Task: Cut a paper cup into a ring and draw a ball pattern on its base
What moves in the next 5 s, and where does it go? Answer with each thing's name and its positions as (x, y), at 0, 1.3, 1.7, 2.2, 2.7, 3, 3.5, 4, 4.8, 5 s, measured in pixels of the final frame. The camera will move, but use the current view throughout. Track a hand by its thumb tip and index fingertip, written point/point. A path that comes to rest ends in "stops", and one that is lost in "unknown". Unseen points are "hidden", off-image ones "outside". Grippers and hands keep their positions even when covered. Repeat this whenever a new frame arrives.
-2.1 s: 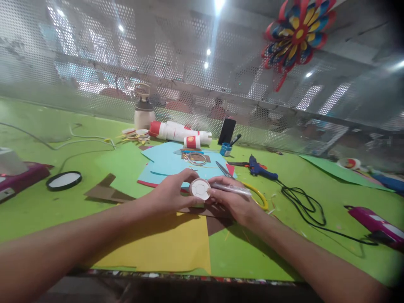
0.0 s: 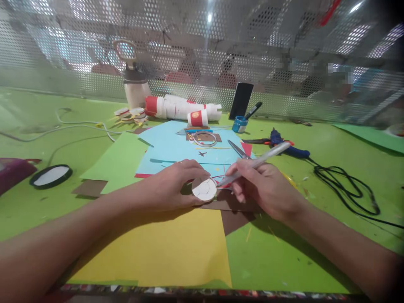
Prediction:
silver-white pen: (254, 164) (251, 171) (243, 176) stops
left hand: (204, 200)/(211, 189) (204, 199)/(210, 160) stops
right hand: (236, 160)/(229, 177) (225, 175)/(225, 180) (219, 180)/(221, 186) stops

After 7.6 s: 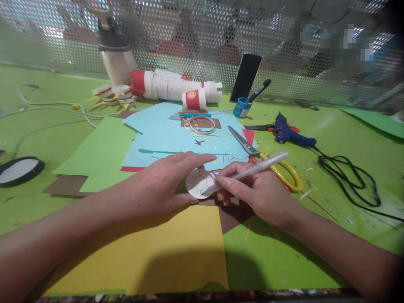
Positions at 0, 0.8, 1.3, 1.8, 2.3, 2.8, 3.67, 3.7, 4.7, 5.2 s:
white round paper cup base with ball pattern: (199, 184) (200, 184) (201, 183) (207, 190) (209, 185) (206, 175) (201, 182) stops
silver-white pen: (245, 173) (245, 176) (245, 175) (260, 180) (261, 180) (260, 180) (253, 175) stops
left hand: (198, 195)/(213, 160) (197, 192)/(216, 162) (199, 193)/(216, 161) (205, 200)/(225, 162) (216, 205)/(228, 159) (209, 192)/(211, 144) (201, 195)/(211, 156) (200, 195)/(211, 156) (200, 199)/(210, 158) (201, 198)/(205, 167)
right hand: (216, 179)/(220, 186) (217, 184)/(219, 190) (220, 179)/(222, 187) (225, 173)/(219, 164) (224, 178)/(222, 168) (220, 182)/(221, 169) (225, 171)/(218, 181) (224, 170)/(219, 182) (221, 178)/(223, 184) (222, 175)/(215, 180)

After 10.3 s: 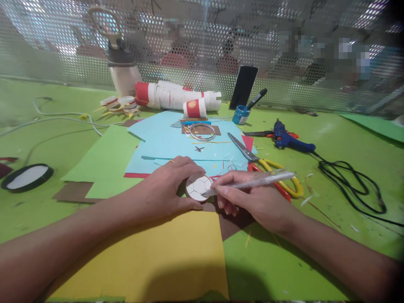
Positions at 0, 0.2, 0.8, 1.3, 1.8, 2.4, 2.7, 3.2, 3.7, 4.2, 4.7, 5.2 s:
white round paper cup base with ball pattern: (198, 187) (198, 186) (198, 187) (199, 187) (199, 187) (199, 188) (200, 188) (200, 188) (201, 189) (202, 190) (202, 189) (207, 189)
silver-white pen: (249, 183) (248, 185) (249, 184) (248, 185) (249, 184) (248, 185) (249, 186) (249, 185) (248, 186) (248, 188) (265, 172) (258, 177)
left hand: (202, 203)/(205, 178) (204, 204)/(205, 179) (202, 204)/(205, 179) (201, 204)/(205, 178) (200, 204)/(205, 178) (201, 203)/(206, 178) (201, 203)/(207, 177) (201, 204)/(207, 178) (202, 202)/(209, 178) (205, 201)/(215, 181) (201, 204)/(213, 177) (206, 205)/(213, 162)
right hand: (215, 186)/(212, 192) (215, 189)/(213, 194) (215, 186)/(213, 191) (216, 191)/(214, 196) (215, 187)/(213, 192) (216, 192)/(215, 198) (216, 193)/(215, 197) (216, 189)/(214, 193) (217, 194)/(216, 200) (215, 197)/(214, 201) (230, 173)/(225, 179) (224, 172)/(218, 168)

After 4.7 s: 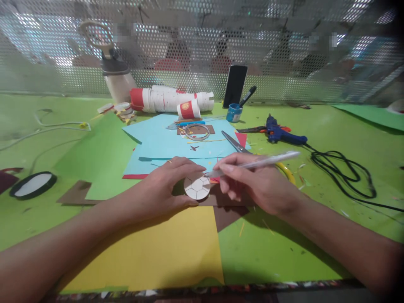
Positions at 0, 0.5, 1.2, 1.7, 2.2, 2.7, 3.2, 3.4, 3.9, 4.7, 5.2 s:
white round paper cup base with ball pattern: (197, 186) (201, 185) (199, 178) (204, 200) (200, 180) (196, 182) (196, 186) stops
silver-white pen: (252, 165) (247, 170) (247, 176) (247, 177) (251, 179) (244, 177) (249, 165) (244, 161) (242, 164) (237, 172) (237, 174)
left hand: (197, 199)/(207, 173) (201, 200)/(205, 159) (202, 196)/(199, 162) (207, 220)/(225, 196) (205, 199)/(208, 167) (200, 196)/(206, 177) (198, 199)/(206, 170) (196, 199)/(205, 161) (195, 198)/(204, 160) (199, 197)/(206, 165) (198, 196)/(206, 167)
right hand: (220, 168)/(217, 174) (215, 167)/(211, 165) (206, 182)/(211, 171) (210, 186)/(212, 173) (210, 186)/(214, 172) (212, 174)/(213, 170) (220, 174)/(214, 176) (220, 168)/(221, 175) (218, 172)/(215, 177) (214, 174)/(215, 184) (211, 178)/(212, 186)

